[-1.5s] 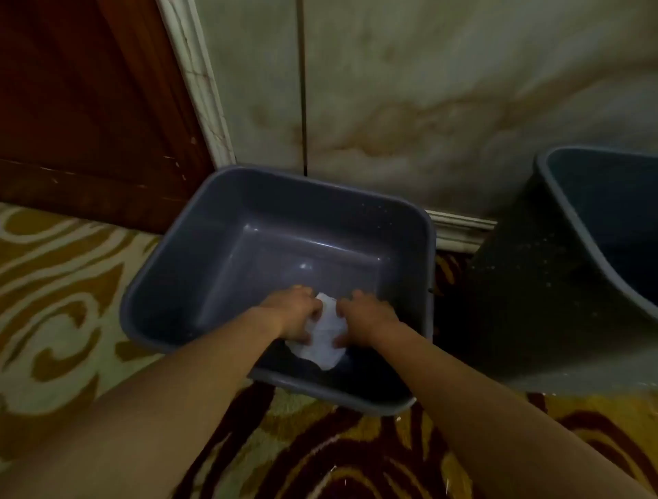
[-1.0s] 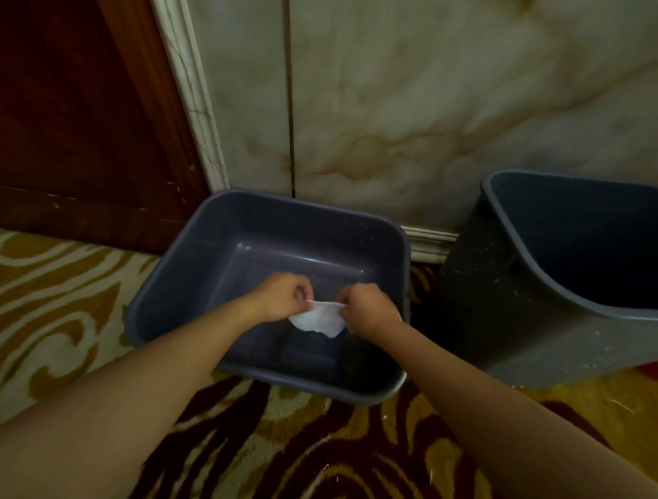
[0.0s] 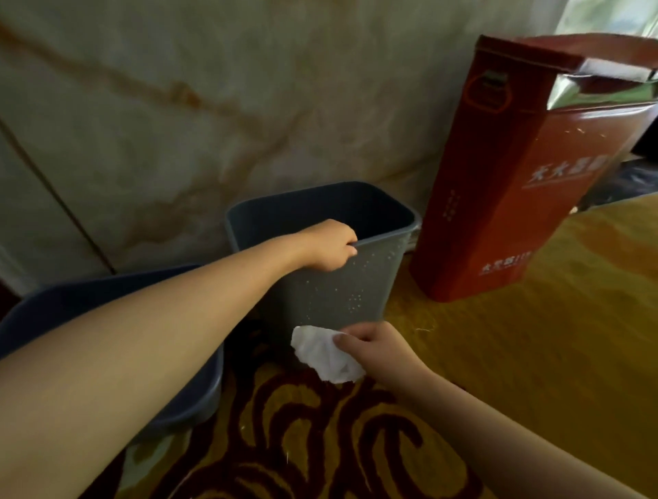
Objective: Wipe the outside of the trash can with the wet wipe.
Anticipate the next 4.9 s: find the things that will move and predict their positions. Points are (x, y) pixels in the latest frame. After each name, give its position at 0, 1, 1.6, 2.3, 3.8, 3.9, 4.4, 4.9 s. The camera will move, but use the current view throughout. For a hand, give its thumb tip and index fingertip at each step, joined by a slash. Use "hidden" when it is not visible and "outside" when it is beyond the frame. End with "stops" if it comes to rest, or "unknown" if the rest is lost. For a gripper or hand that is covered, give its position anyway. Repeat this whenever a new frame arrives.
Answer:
white wet wipe: (324, 354) (320, 199) (405, 273) (332, 247) (441, 304) (421, 283) (424, 308) (424, 278)
gray plastic trash can: (324, 262) (349, 292) (341, 299) (341, 300) (338, 294) (332, 294) (329, 298) (346, 298)
left hand: (357, 249)/(348, 263) (296, 228)/(311, 237) (312, 236)/(320, 235) (328, 227)/(342, 234) (354, 220)/(356, 221) (347, 223)/(353, 225) (334, 224)/(334, 227) (356, 240)/(368, 235)
right hand: (334, 332)/(325, 344) (321, 207)/(332, 171) (402, 278)/(413, 253) (329, 258)/(335, 221) (437, 303)/(446, 288) (418, 283)/(429, 265) (419, 312)/(429, 291) (414, 286)/(433, 258)

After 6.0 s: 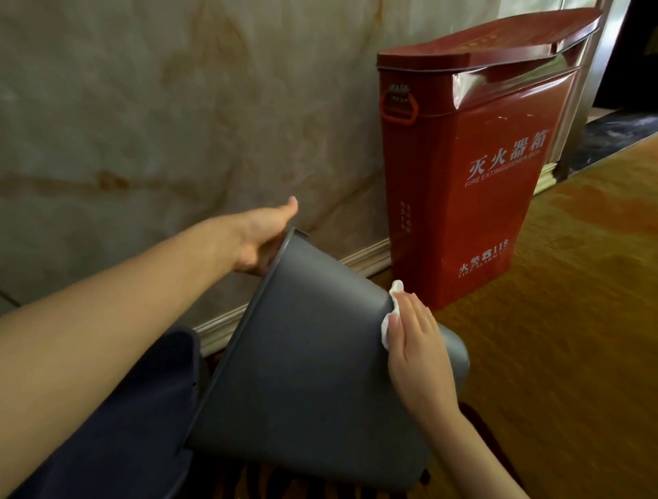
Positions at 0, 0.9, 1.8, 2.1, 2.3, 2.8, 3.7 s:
white wet wipe: (392, 314) (282, 305) (322, 297) (300, 288) (408, 298) (303, 271) (283, 338)
gray plastic trash can: (324, 365) (331, 322) (336, 327) (338, 328) (332, 332) (349, 337) (356, 337)
left hand: (302, 199)/(313, 249) (268, 256)/(292, 269) (269, 246)/(291, 257) (273, 249)/(295, 261) (275, 253)/(295, 264) (292, 250)/(319, 261) (302, 241)/(325, 258)
right hand: (394, 312)/(394, 283) (288, 312)/(289, 274) (321, 306)/(323, 261) (302, 294)/(307, 252) (413, 292)/(408, 278) (306, 267)/(307, 234) (284, 348)/(265, 313)

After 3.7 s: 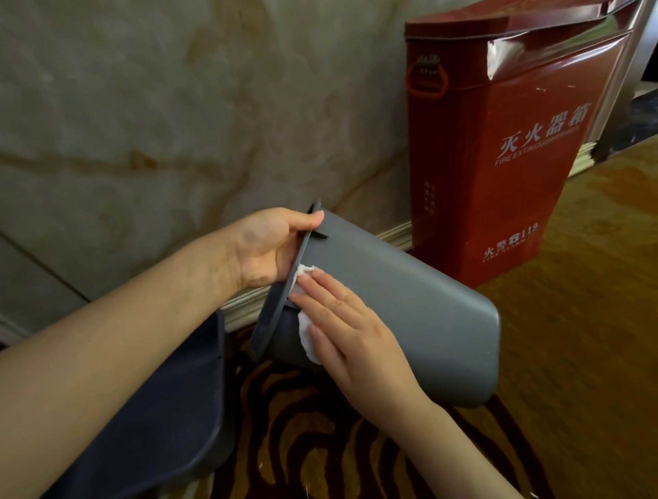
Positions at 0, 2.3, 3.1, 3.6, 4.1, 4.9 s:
white wet wipe: (307, 312) (494, 349) (410, 329) (311, 307) (311, 260) (369, 313)
gray plastic trash can: (378, 314) (345, 335) (327, 325) (331, 321) (332, 329) (329, 334)
left hand: (326, 218)/(349, 235) (289, 243)/(301, 259) (280, 265)/(296, 280) (275, 271)/(295, 280) (275, 272)/(290, 279) (282, 251)/(294, 256)
right hand: (308, 321)/(290, 287) (507, 341)/(503, 313) (408, 329)/(410, 305) (305, 338)/(301, 297) (311, 268)/(309, 246) (361, 321)/(363, 287)

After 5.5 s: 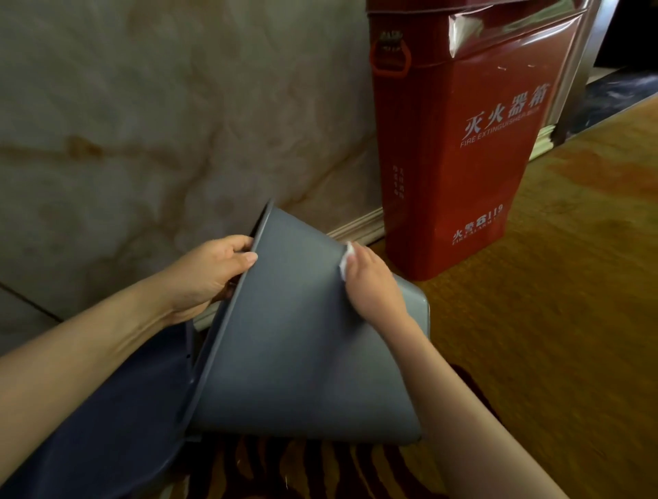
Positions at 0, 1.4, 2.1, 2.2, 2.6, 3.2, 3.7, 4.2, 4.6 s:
white wet wipe: (347, 260) (386, 281) (245, 265) (239, 260) (371, 263) (238, 288) (231, 269) (262, 269) (352, 285)
gray plastic trash can: (306, 337) (295, 279) (300, 285) (302, 286) (296, 287) (306, 291) (306, 292) (305, 294) (295, 303)
left hand: (259, 254)/(276, 254) (234, 197)/(260, 241) (217, 228)/(246, 241) (217, 229)/(249, 241) (217, 246)/(242, 258) (215, 244)/(249, 252) (210, 242)/(245, 246) (210, 248)/(243, 258) (187, 229)/(230, 259)
right hand: (351, 255)/(348, 254) (374, 285)/(390, 255) (245, 274)/(239, 234) (234, 269)/(236, 230) (371, 261)/(376, 236) (242, 305)/(218, 263) (229, 275)/(207, 240) (262, 275)/(254, 236) (358, 281)/(357, 246)

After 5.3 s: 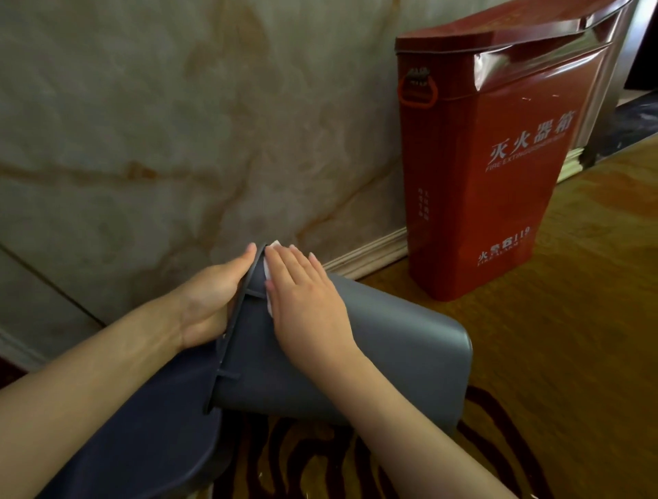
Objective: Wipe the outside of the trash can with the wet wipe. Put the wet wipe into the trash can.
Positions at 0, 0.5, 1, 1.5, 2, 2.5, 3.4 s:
white wet wipe: (270, 273) (420, 336) (434, 340) (379, 348) (418, 405) (374, 359) (282, 309)
gray plastic trash can: (337, 345) (323, 336) (323, 337) (311, 316) (317, 311) (325, 325) (287, 312)
left hand: (260, 245)/(294, 264) (278, 236)/(298, 265) (288, 247)/(289, 255) (282, 238)/(285, 243) (277, 250)/(289, 248) (263, 285)/(281, 258) (242, 369)/(249, 358)
right hand: (267, 276)/(266, 241) (424, 324)/(421, 301) (438, 324)/(430, 303) (383, 369)/(380, 334) (419, 417)/(416, 384) (368, 402)/(377, 352) (264, 293)/(255, 293)

